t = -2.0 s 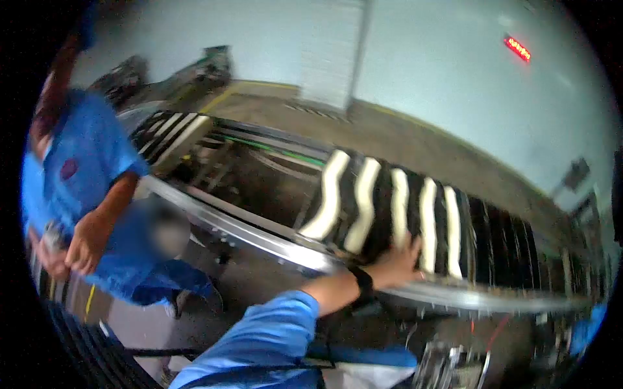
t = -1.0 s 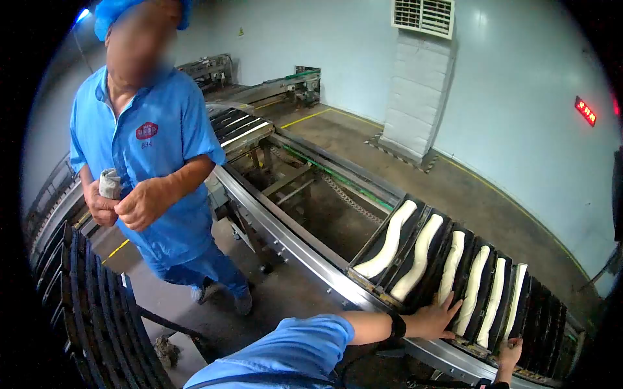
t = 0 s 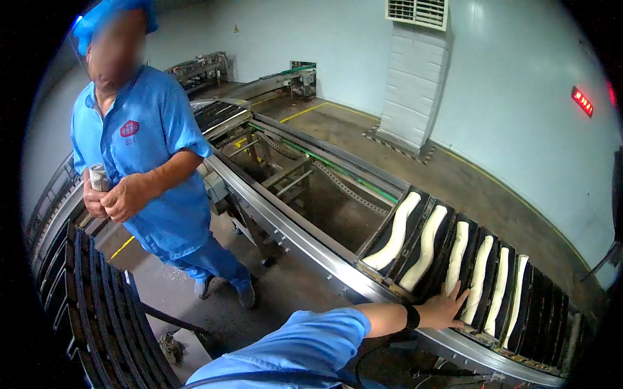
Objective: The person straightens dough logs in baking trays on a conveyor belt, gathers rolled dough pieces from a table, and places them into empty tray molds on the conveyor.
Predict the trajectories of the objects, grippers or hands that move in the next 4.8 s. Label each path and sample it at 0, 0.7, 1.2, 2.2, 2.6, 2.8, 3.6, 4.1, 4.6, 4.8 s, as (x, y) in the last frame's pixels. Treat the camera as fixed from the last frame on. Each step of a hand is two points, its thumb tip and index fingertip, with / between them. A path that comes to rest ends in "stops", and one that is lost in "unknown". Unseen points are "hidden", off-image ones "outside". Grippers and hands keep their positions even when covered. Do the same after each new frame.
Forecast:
pale dough log: (517, 300) (517, 300) (517, 300) (517, 300) (517, 300) (517, 300) (517, 300) (529, 283) (526, 306) (526, 306)
pale dough log: hidden outside (550, 302) (528, 303) (528, 303) (528, 303) (529, 292) (520, 303) (541, 318) (540, 304)
pale dough log: hidden hidden hidden hidden (553, 339) (535, 319) (533, 307) (530, 312) stops
left hand: (458, 324)/(467, 288) (475, 317)/(479, 283) (470, 319)/(475, 285) (455, 319)/(459, 285) (486, 311)/(494, 288) (522, 330)/(524, 310) (536, 313)/(536, 297) (522, 297)/(518, 287) (532, 305)/(536, 293) (522, 299)/(517, 289)
right hand: (484, 380)/(493, 379) outside unknown

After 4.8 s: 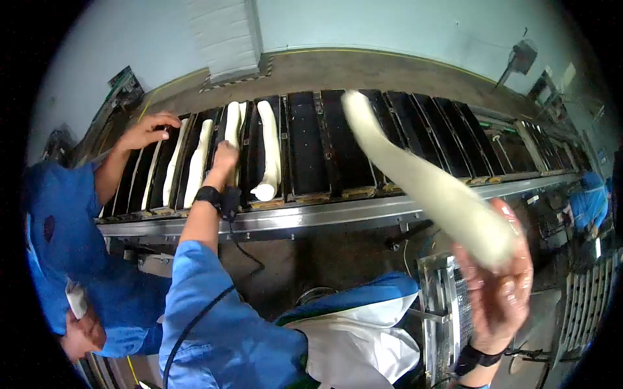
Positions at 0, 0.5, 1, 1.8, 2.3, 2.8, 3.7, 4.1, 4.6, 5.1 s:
pale dough log: (231, 139) (263, 126) (263, 126) (263, 126) (263, 126) (263, 126) (263, 126) (263, 126) (263, 126) hidden
pale dough log: (272, 150) (273, 139) (342, 111) (342, 111) (342, 111) (342, 111) (342, 111) (342, 111) (342, 111) hidden
pale dough log: (426, 183) (307, 135) (318, 112) (475, 63) (475, 63) (475, 63) (475, 63) (475, 63) (475, 63) hidden
pale dough log: hidden hidden hidden hidden hidden hidden (509, 105) (478, 111) (472, 108) (524, 106)
pale dough log: hidden hidden hidden hidden hidden hidden hidden hidden (599, 267) (590, 285)
left hand: (236, 148)/(230, 142) (274, 183)/(274, 154) (299, 134)/(288, 124) unknown
right hand: (514, 281)/(503, 211) (484, 273)/(479, 232) (522, 243)/(515, 228) unknown

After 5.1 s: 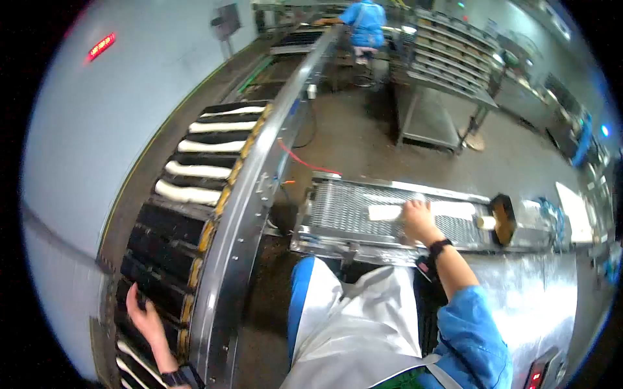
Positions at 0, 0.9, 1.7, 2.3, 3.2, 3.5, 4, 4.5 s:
pale dough log: (421, 211) (535, 295) (535, 295) (535, 295) (529, 286) (549, 298) (544, 322) (542, 288)
pale dough log: (486, 223) (486, 223) (474, 203) (478, 226) (511, 289) (538, 295) (531, 337) (528, 293)
left hand: (147, 304)/(134, 286) (278, 209)/(270, 188) (272, 201)/(269, 187) (256, 207)/(258, 196) (277, 204)/(277, 187) (277, 204)/(276, 186) (255, 204)/(256, 196) (260, 202)/(260, 197)
right hand: (406, 223)/(407, 208) (492, 310)/(502, 304) (461, 221)/(466, 197) (494, 252)/(505, 243) (506, 283)/(505, 263) (535, 291)/(540, 279) (510, 308)/(530, 305) (519, 325)/(538, 308)

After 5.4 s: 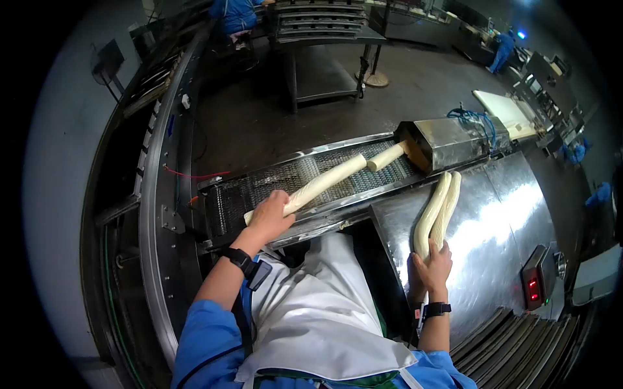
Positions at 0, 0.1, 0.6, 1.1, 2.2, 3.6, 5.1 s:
pale dough log: (444, 219) (440, 219) (434, 215) (170, 146) (100, 263) stops
pale dough log: (426, 221) (424, 221) (419, 216) (201, 157) (106, 292) (104, 308) (104, 308)
pale dough log: (310, 191) (305, 193) (86, 226) (100, 265) (102, 321) stops
pale dough log: (387, 156) (387, 156) (387, 156) (387, 156) (296, 147) (93, 227) (100, 186)
pale dough log: hidden hidden hidden hidden hidden (316, 97) (107, 168)
left hand: (291, 215)/(286, 202) (279, 220)/(274, 206) (130, 186)/(141, 177) (113, 234)/(117, 248) (120, 268)/(112, 267) (116, 219)/(102, 225) (132, 131)/(125, 126)
right hand: (417, 259)/(431, 239) (415, 257)/(429, 240) (413, 245)/(419, 233) (282, 68)/(268, 97) (211, 121)/(209, 119) (301, 78)/(301, 72) (265, 68)/(258, 68)

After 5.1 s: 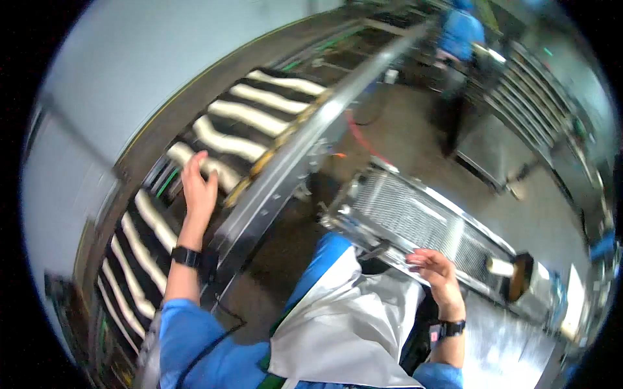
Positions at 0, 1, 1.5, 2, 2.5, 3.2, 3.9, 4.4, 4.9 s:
pale dough log: (500, 266) (505, 250) (491, 283) hidden hidden (490, 349) stops
pale dough log: hidden hidden hidden (527, 280) (527, 280) (516, 262) hidden hidden (493, 344)
left hand: (212, 174)/(204, 158) (334, 162)/(338, 151) (341, 158)/(336, 149) unknown
right hand: (419, 274)/(415, 254) (470, 240)/(475, 233) (473, 311)/(477, 309) unknown

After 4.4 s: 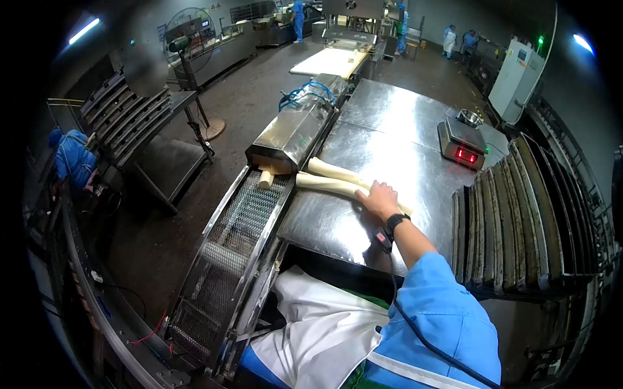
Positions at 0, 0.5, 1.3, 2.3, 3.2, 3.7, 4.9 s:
pale dough log: (361, 183) (361, 183) (352, 183) (333, 194) hidden hidden hidden
pale dough log: hidden (352, 193) (342, 193) (322, 214) hidden hidden hidden
pale dough log: (266, 179) (266, 179) (266, 179) (210, 286) hidden hidden hidden
pale dough log: hidden hidden hidden hidden hidden (242, 198) outside

